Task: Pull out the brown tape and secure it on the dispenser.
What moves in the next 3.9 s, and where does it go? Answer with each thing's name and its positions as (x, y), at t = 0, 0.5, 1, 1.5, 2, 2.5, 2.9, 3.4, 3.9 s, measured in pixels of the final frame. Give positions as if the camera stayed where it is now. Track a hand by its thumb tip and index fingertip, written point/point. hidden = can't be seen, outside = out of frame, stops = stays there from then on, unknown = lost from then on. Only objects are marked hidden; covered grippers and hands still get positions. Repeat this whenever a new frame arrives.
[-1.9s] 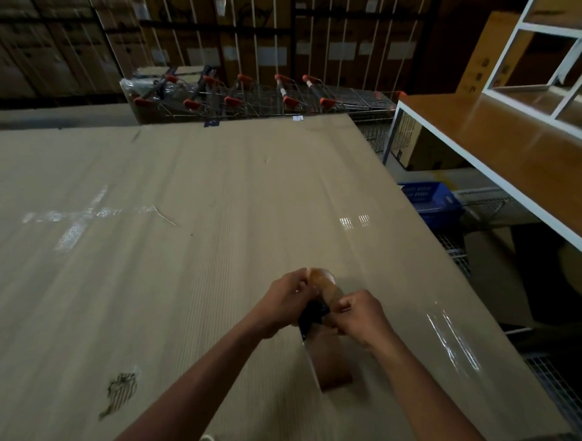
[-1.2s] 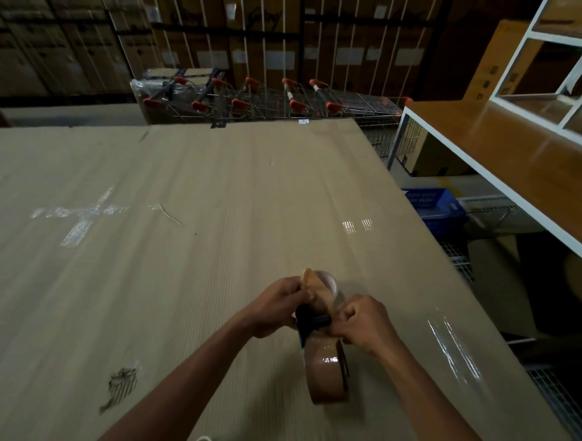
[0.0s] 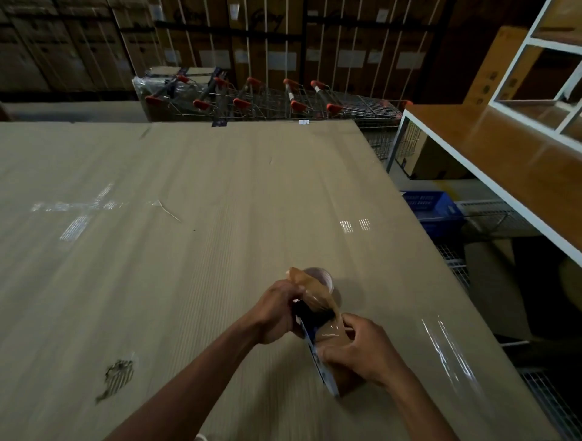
blue tape dispenser with brown tape roll: (327, 351) (327, 357) (334, 346) (326, 362) (336, 352) (340, 353) (341, 348) (356, 359) (347, 363)
left hand: (302, 289)/(321, 289) (290, 302)/(292, 311) (292, 300)/(301, 300) (337, 300)/(334, 298) (346, 363)/(340, 298) (368, 363)/(337, 295) (356, 357)/(333, 299) (370, 387)/(358, 308) (347, 361)/(352, 317)
right hand: (318, 352)/(324, 333) (313, 355)/(327, 348) (333, 353)/(337, 336) (340, 304)/(344, 297) (359, 296)/(367, 296) (362, 298)/(364, 295) (362, 297)/(368, 294) (373, 269)/(375, 263) (383, 272)/(378, 261)

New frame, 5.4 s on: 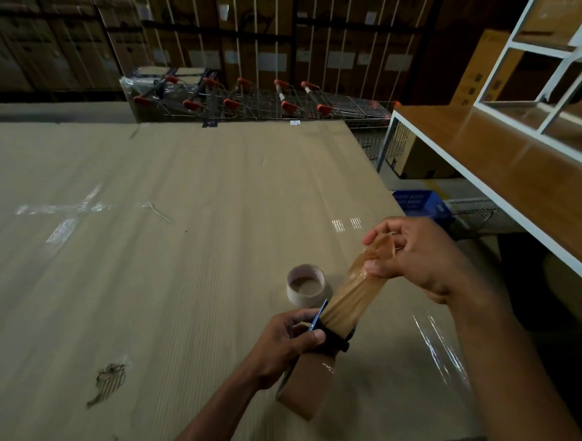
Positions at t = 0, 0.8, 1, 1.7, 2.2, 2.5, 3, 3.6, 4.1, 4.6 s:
blue tape dispenser with brown tape roll: (316, 364) (310, 356) (307, 341) (310, 331) (307, 327) (298, 316) (302, 321) (305, 330) (316, 337) (319, 337)
left hand: (325, 333)/(330, 315) (310, 326)/(317, 303) (305, 310)/(312, 288) (313, 290)/(325, 274) (307, 286)/(315, 272) (292, 283)/(302, 268) (291, 284)/(299, 276) (283, 295)/(303, 304) (277, 323)/(277, 304) (273, 316)/(273, 298)
right hand: (368, 271)/(363, 245) (345, 290)/(342, 282) (331, 317)/(330, 302) (321, 322)/(318, 340) (331, 308)/(321, 302) (318, 301)/(305, 270) (315, 307)/(304, 314) (325, 336)/(335, 354) (336, 321)/(347, 334) (337, 323)/(353, 330)

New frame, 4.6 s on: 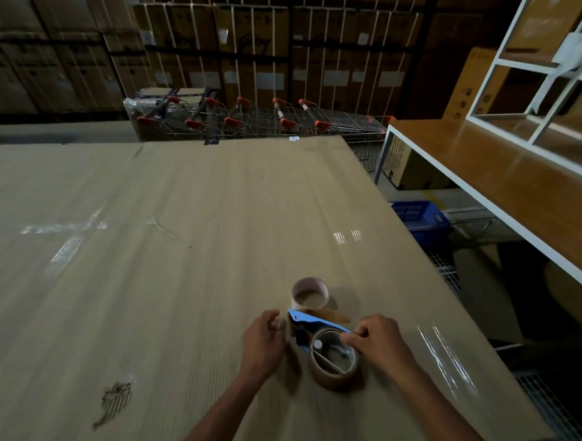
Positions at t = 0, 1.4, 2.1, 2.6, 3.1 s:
blue tape dispenser with brown tape roll: (326, 350) (293, 358) stops
left hand: (279, 330)/(279, 311) (299, 316)/(294, 307) (300, 315)/(294, 306) (298, 316)/(293, 311) (277, 322)/(288, 330)
right hand: (342, 335)/(359, 342) (320, 370)/(318, 368) (316, 377)/(304, 366) (309, 375)/(322, 343) (304, 374)/(312, 368)

